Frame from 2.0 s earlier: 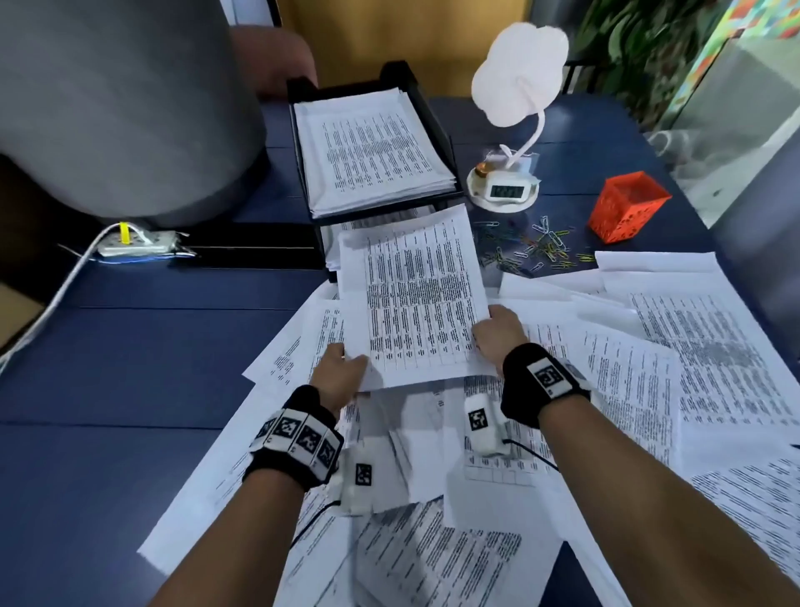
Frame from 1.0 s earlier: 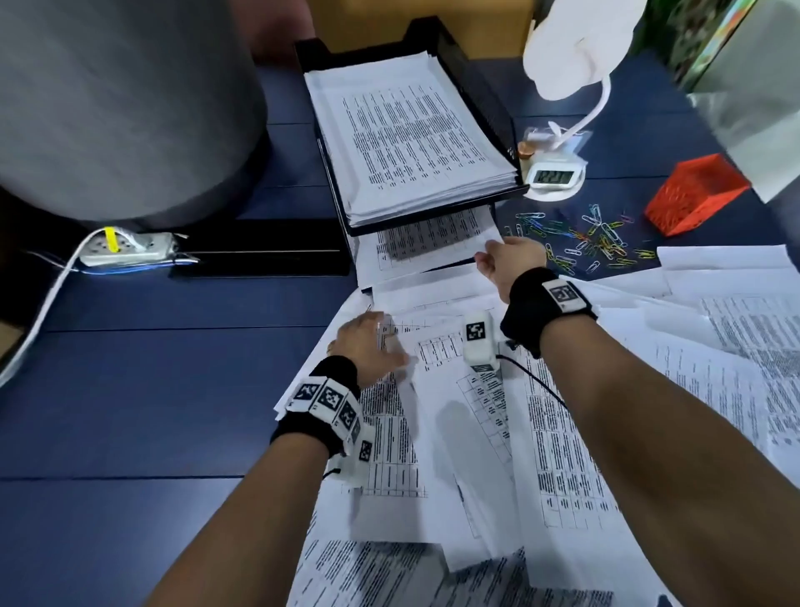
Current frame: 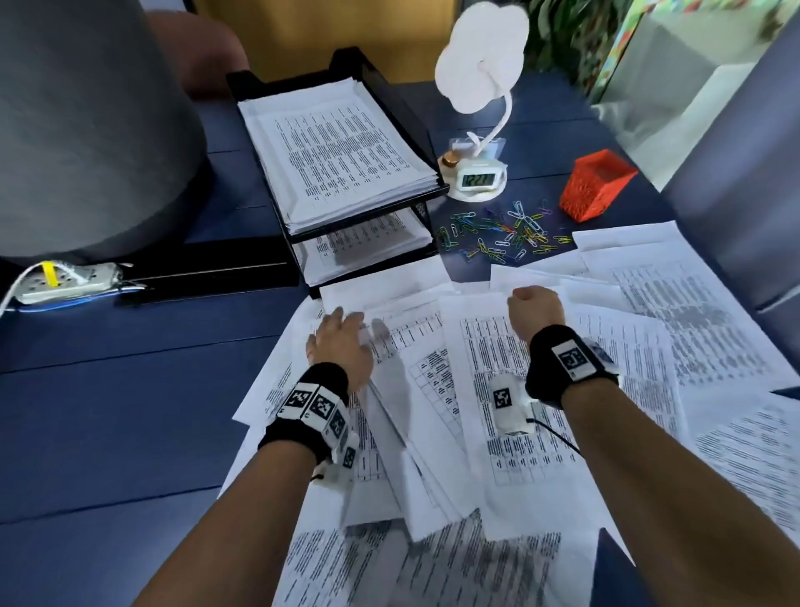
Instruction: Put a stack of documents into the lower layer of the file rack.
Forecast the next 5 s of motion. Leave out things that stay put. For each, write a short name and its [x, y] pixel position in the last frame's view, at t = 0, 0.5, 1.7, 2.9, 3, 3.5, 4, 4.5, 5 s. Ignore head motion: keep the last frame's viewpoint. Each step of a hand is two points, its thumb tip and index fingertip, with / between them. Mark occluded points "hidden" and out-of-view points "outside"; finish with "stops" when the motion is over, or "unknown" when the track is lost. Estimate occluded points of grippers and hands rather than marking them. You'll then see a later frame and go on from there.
stack of printed documents: [515, 394] [526, 392] [589, 421] [554, 291] [555, 252] [525, 257] [477, 241] [403, 231] [349, 136]
left hand: [362, 342]/[359, 310] [480, 367]/[444, 333] [491, 371]/[473, 348] [484, 283]/[458, 283] [478, 254]/[436, 255] [466, 299]/[449, 275] [429, 298]/[432, 296] [350, 277]/[333, 267] [330, 318]/[315, 303]
right hand: [513, 300]/[513, 297] [577, 353]/[585, 337] [651, 360]/[657, 354] [621, 269]/[611, 251] [629, 237]/[624, 217] [591, 290]/[588, 251] [546, 321]/[540, 309] [494, 314]/[487, 315] [424, 213]/[428, 213]

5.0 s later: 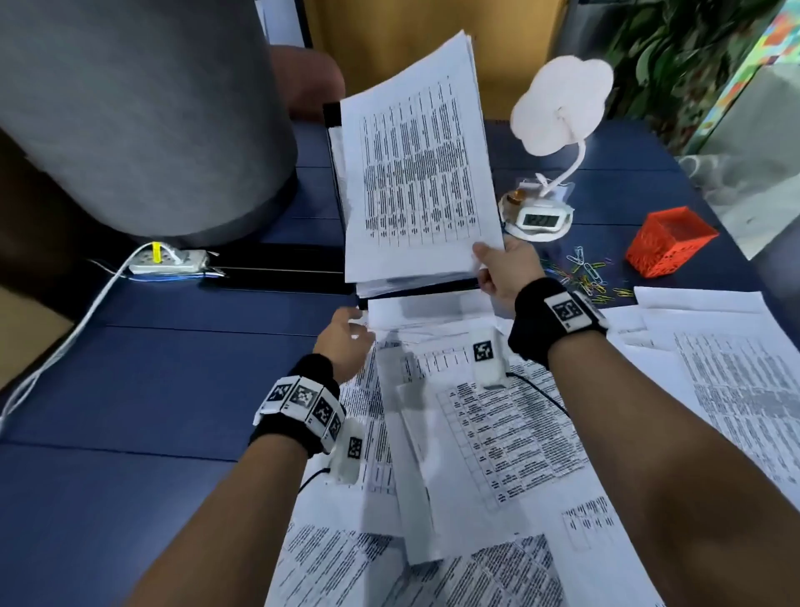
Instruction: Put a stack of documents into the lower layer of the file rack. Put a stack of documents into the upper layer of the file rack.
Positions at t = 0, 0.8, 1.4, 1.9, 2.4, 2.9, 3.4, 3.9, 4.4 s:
stack of printed documents: [510, 436] [510, 436] [510, 436] [510, 436] [510, 423] [509, 403] [524, 406] [472, 416] [546, 422]
left hand: [370, 330]/[360, 314] [397, 402]/[377, 342] [398, 401]/[377, 340] [386, 389]/[391, 340] [452, 422]/[431, 385] [450, 408]/[437, 387] [448, 403]/[432, 395] [445, 402]/[400, 375] [496, 427]/[481, 408]
right hand: [474, 246]/[478, 247] [467, 203]/[468, 207] [493, 195]/[489, 191] [529, 320]/[524, 315] [557, 414]/[564, 376] [578, 395]/[603, 368] [605, 416]/[598, 405] [552, 408]/[542, 402] [642, 404]/[644, 398]

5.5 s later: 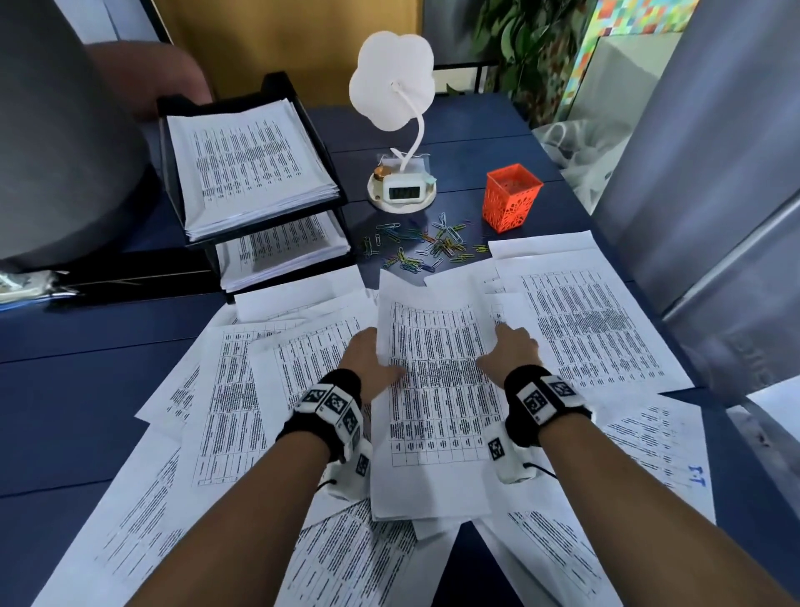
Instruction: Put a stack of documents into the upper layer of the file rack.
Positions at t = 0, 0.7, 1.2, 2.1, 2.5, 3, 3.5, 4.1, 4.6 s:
stack of printed documents: [438, 386] [439, 386] [440, 383] [424, 343] [394, 216] [353, 264] [334, 257] [257, 218] [240, 141]
left hand: [407, 366]/[381, 340] [405, 345]/[374, 310] [400, 315]/[390, 294] [367, 320]/[359, 301] [316, 261]/[314, 268] [294, 287]/[257, 262] [283, 302]/[278, 297] [226, 268]/[206, 259] [247, 316]/[230, 303]
right hand: [484, 360]/[496, 336] [505, 353]/[500, 333] [496, 357]/[501, 332] [485, 310]/[507, 307] [458, 267]/[457, 250] [419, 288]/[421, 250] [404, 294]/[401, 267] [371, 313]/[360, 310] [326, 224]/[320, 218]

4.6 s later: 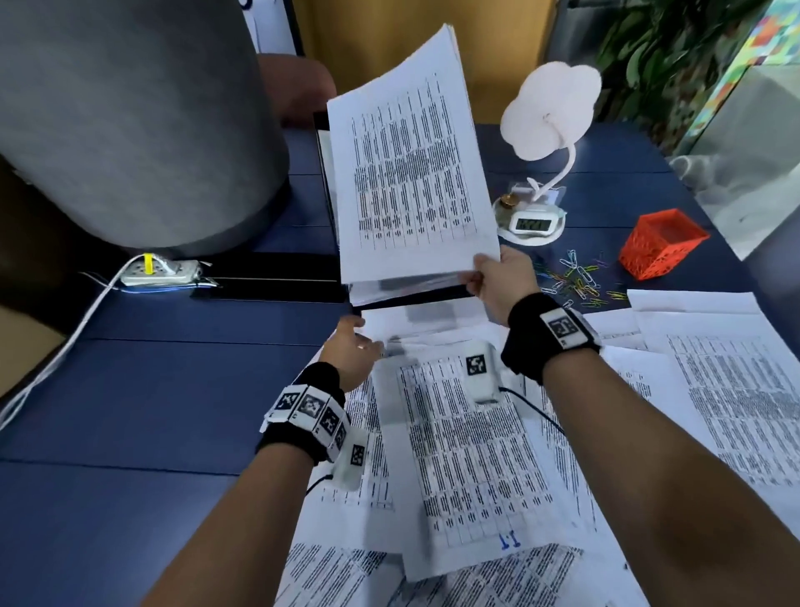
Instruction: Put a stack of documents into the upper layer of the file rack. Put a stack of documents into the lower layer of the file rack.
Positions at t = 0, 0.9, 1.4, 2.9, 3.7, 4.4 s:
stack of printed documents: [410, 169] [386, 165] [402, 196] stops
stack of printed documents: [472, 448] [472, 448] [463, 438] [453, 448] [472, 455] [470, 441]
left hand: [382, 340]/[363, 322] [388, 401]/[375, 352] [405, 417]/[383, 360] [386, 392]/[378, 404] [395, 354]/[386, 331] [399, 378]/[397, 353]
right hand: [475, 259]/[471, 253] [477, 221]/[477, 215] [518, 372]/[521, 370] [502, 402]/[513, 389] [518, 406]/[518, 394] [518, 394]/[517, 386]

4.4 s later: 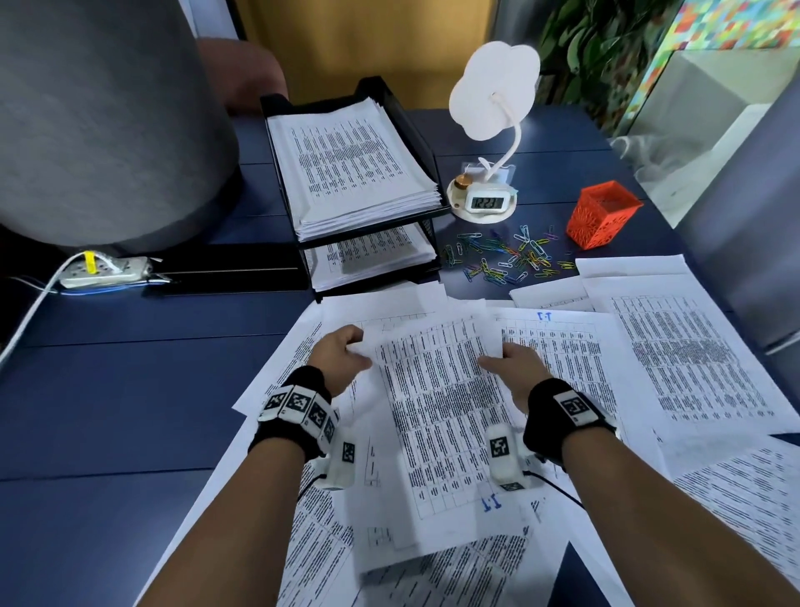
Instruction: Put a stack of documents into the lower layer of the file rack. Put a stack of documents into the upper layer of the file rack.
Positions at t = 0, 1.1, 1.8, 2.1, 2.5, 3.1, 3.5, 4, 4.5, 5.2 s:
stack of printed documents: [440, 413] [435, 389] [405, 264] [401, 288] [399, 279] [371, 218] [358, 157] [348, 164] stops
stack of printed documents: hidden hidden [410, 410] [410, 410] [410, 410] [410, 410] [410, 410] [410, 410] [412, 405] [393, 366]
left hand: [366, 357]/[363, 333] [375, 352]/[366, 358] [322, 282]/[321, 293] [332, 310]/[324, 298] [347, 307]/[335, 302] [333, 286]/[325, 278] [344, 330]/[325, 320] [362, 367]/[326, 317] [347, 329]/[317, 303] [315, 291]/[315, 287]
right hand: [480, 362]/[479, 355] [494, 342]/[494, 341] [474, 274]/[475, 266] [468, 300]/[469, 275] [468, 309]/[460, 282] [448, 287]/[445, 290] [425, 219]/[420, 215] [418, 192]/[415, 186] [447, 304]/[452, 297] [441, 316]/[440, 317]

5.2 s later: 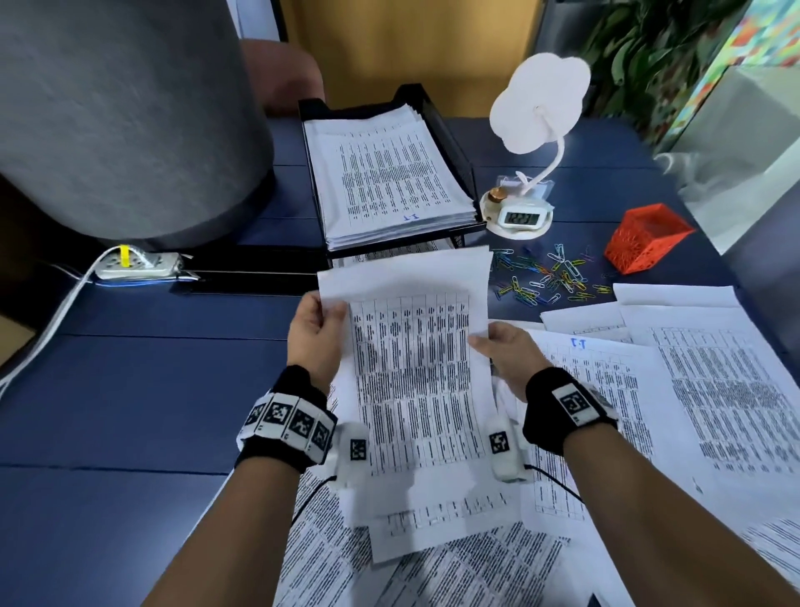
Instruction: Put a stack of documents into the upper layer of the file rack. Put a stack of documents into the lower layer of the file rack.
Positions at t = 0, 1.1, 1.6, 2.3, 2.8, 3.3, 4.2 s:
stack of printed documents: [414, 382] [413, 266] [387, 213] [389, 180] [387, 175] stops
left hand: [341, 303]/[342, 300] [356, 307]/[336, 297] [341, 269]/[337, 280] [347, 278]/[343, 259] [351, 238]/[331, 223] [345, 228]/[338, 235] [371, 355]/[344, 333]
right hand: [468, 337]/[468, 337] [483, 308]/[479, 288] [468, 330]/[469, 330] [467, 262]/[467, 258] [457, 211]/[459, 214] [457, 206]/[469, 198] [467, 366]/[493, 344]

